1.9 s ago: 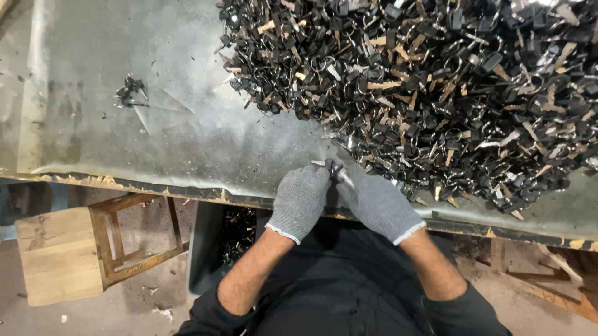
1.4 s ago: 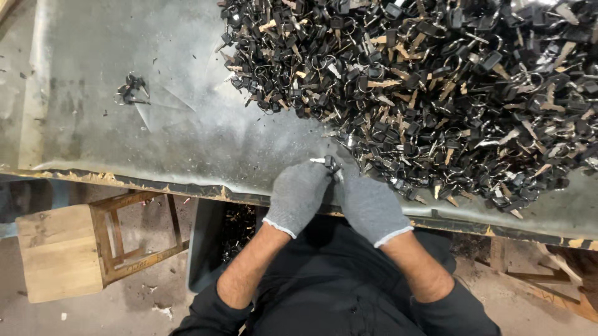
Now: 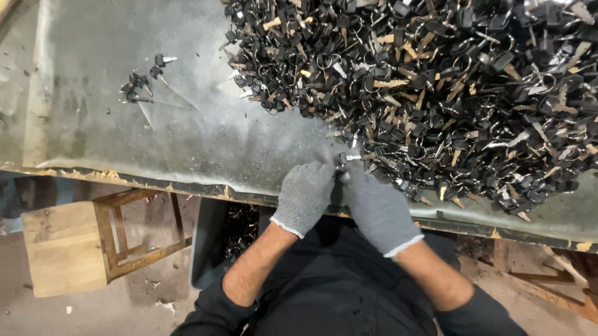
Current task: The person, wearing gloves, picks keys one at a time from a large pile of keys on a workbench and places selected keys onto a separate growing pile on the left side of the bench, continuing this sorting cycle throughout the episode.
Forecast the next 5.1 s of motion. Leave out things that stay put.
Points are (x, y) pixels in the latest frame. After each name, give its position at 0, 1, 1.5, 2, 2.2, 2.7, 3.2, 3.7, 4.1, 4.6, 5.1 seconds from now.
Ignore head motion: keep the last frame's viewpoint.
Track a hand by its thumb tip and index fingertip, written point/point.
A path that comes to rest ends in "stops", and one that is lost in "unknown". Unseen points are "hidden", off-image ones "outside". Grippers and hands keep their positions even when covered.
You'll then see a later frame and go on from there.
small metal hand tool: hidden (346, 180) (351, 179) (363, 184) (353, 188) (344, 177) (351, 179) (350, 175) (355, 179) (347, 179) (352, 166)
left hand: (330, 180)/(329, 174) (329, 182)/(327, 176) (334, 189)/(319, 192) (343, 184)/(349, 160) (337, 183)/(333, 168) (331, 178)/(328, 175) (333, 179)/(332, 168) (330, 183)/(330, 178) (331, 182)/(332, 175) (332, 183)/(331, 166) (329, 181)/(331, 168)
right hand: (350, 185)/(356, 169) (351, 193)/(357, 182) (347, 192)/(351, 172) (359, 195)/(370, 190) (352, 198)/(358, 188) (355, 189)/(359, 181) (351, 190)/(359, 160) (348, 189)/(355, 156) (353, 190)/(360, 165) (349, 185)/(359, 174) (345, 181)/(354, 163)

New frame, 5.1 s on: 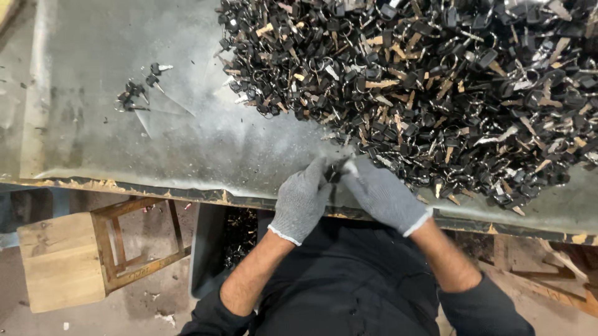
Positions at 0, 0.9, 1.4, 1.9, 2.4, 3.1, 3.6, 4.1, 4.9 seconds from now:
small metal hand tool: (349, 167) (343, 175) (345, 192) (345, 179) hidden hidden (341, 179) (347, 175) (345, 182)
black-headed keys on a ring: (335, 172) (305, 164) (162, 116) stops
black-headed keys on a ring: hidden hidden (328, 153) (338, 171) (340, 165) (339, 163) (341, 163) (340, 165) (339, 168)
left hand: (326, 183)/(327, 170) (310, 170)/(307, 172) (332, 158)/(323, 145) (324, 180)/(326, 171) (326, 179)/(327, 175) (324, 183)/(328, 171) (324, 184)/(327, 176) (327, 185)/(327, 177) (326, 184)/(323, 181)
right hand: (342, 182)/(350, 164) (345, 195)/(351, 160) (344, 205)/(350, 168) (345, 193)/(355, 174) (356, 184)/(358, 171) (344, 191)/(353, 185) (344, 185)/(354, 167) (341, 188)/(352, 180) (349, 191)/(358, 184)

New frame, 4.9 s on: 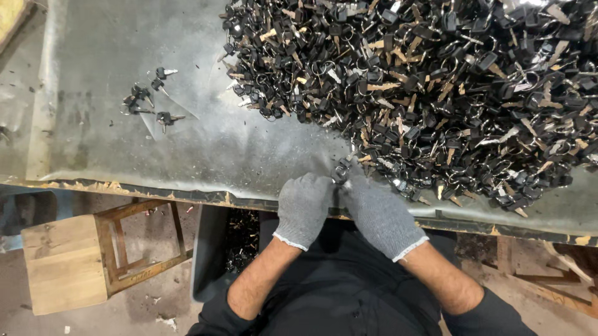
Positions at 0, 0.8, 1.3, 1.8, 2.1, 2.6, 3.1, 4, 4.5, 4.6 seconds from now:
small metal hand tool: (347, 185) (341, 190) (353, 200) (347, 211) (341, 207) (360, 187) (347, 179) (341, 188) (350, 180) (354, 181)
black-headed keys on a ring: (341, 171) (342, 172) (344, 182) (345, 177) (350, 181) (345, 173) (342, 173) (344, 176) (288, 163) (246, 154)
left hand: (328, 186)/(325, 184) (330, 195)/(326, 198) (331, 188)/(336, 178) (334, 188)/(338, 158) (347, 185)/(357, 161) (337, 183)/(329, 174) (330, 184)/(332, 175) (331, 192)/(327, 190) (292, 170)/(290, 170) (281, 165)/(276, 159)
right hand: (351, 194)/(360, 187) (341, 197)/(350, 177) (352, 212)/(359, 204) (348, 224)/(354, 209) (342, 221)/(346, 204) (360, 197)/(371, 186) (351, 194)/(362, 188) (349, 194)/(355, 190) (346, 195)/(357, 170) (348, 194)/(360, 175)

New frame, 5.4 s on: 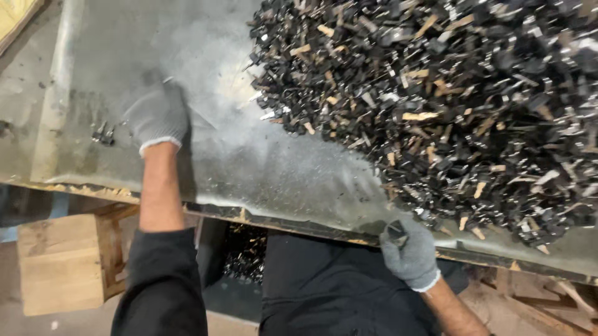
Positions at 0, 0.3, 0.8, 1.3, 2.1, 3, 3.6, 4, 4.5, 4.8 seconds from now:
small metal hand tool: (397, 233) (398, 230) (391, 227) (376, 213) hidden hidden (362, 200) (357, 206) (358, 211) (362, 210)
black-headed keys on a ring: hidden hidden (361, 209) (363, 207) (360, 193) (359, 195) (359, 194) (360, 193) (355, 199) (358, 201)
left hand: (179, 73)/(156, 60) (340, 176)/(335, 178) (367, 220)/(366, 207) (350, 215)/(359, 208) (349, 200)/(346, 198) (347, 206)/(345, 205) (349, 206)/(352, 196) (348, 210)/(356, 193) (345, 217)/(341, 214) (347, 214)/(340, 217)
right hand: (380, 232)/(387, 229) (378, 223)/(396, 206) (376, 231)/(386, 207) (376, 226)/(378, 207) (374, 212)/(376, 200) (371, 210)/(376, 207) (366, 214)/(375, 205) (365, 212)/(373, 203) (370, 222)/(375, 215) (369, 218)/(377, 211)

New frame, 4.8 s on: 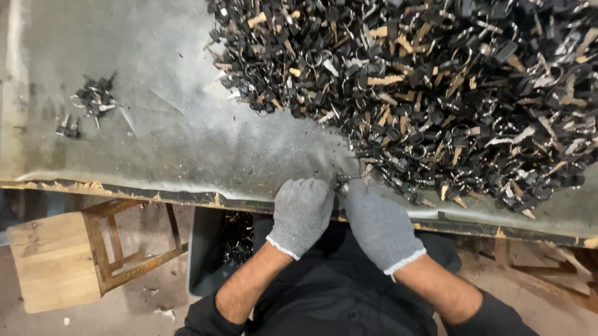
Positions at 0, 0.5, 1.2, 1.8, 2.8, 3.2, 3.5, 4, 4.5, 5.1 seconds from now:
small metal hand tool: (344, 189) (359, 185) (354, 191) (338, 184) (347, 185) (350, 186) (337, 189) (343, 186) stops
black-headed keys on a ring: (340, 180) (326, 169) (336, 170) (336, 175) (334, 162) (340, 180) (339, 178) (339, 175) (155, 86) (155, 86)
left hand: (329, 194)/(322, 198) (324, 185)/(316, 189) (334, 186)/(321, 172) (326, 186)/(323, 182) (322, 188)/(332, 174) (326, 188)/(321, 187) (327, 194)/(321, 196) (328, 193)/(324, 194) (356, 162)/(353, 156) (327, 184)/(327, 162)
right hand: (351, 196)/(360, 189) (354, 197)/(363, 187) (352, 203)/(361, 188) (346, 195)/(354, 189) (344, 193)/(350, 181) (352, 199)/(359, 187) (344, 198)/(349, 183) (353, 198)/(358, 191) (354, 200)/(362, 184) (346, 198)/(353, 167)

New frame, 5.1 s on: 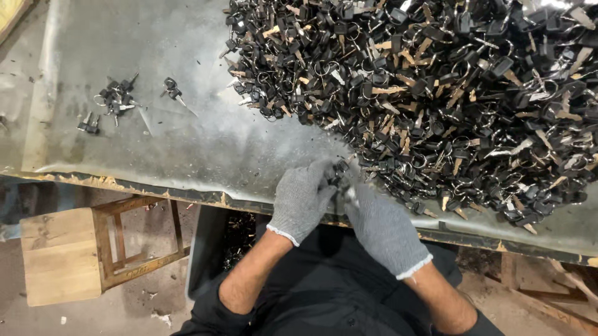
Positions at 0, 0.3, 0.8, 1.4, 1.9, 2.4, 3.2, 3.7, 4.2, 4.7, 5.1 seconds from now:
small metal hand tool: (349, 193) (343, 186) (343, 183) (345, 181) (343, 181) (342, 192) (340, 190) (359, 190) (360, 192) (351, 182) (351, 176)
black-headed keys on a ring: (338, 173) (341, 173) (341, 174) (338, 175) (339, 173) (336, 173) (342, 180) (338, 188) (343, 170) (341, 178) (344, 175)
left hand: (330, 191)/(331, 169) (331, 189)/(330, 181) (333, 186)/(332, 180) (328, 188)/(330, 181) (327, 185)/(324, 180) (327, 186)/(328, 164) (328, 196)/(323, 198) (330, 205)/(328, 198) (334, 184)/(327, 168) (333, 187)/(330, 182) (329, 187)/(333, 178)
right hand: (348, 205)/(356, 175) (353, 198)/(358, 167) (347, 192)/(357, 176) (343, 193)/(354, 176) (344, 197)/(354, 190) (350, 204)/(353, 195) (351, 203)/(357, 199) (350, 207)/(357, 190) (357, 207)/(367, 200) (349, 195)/(359, 183) (348, 195)/(355, 189)

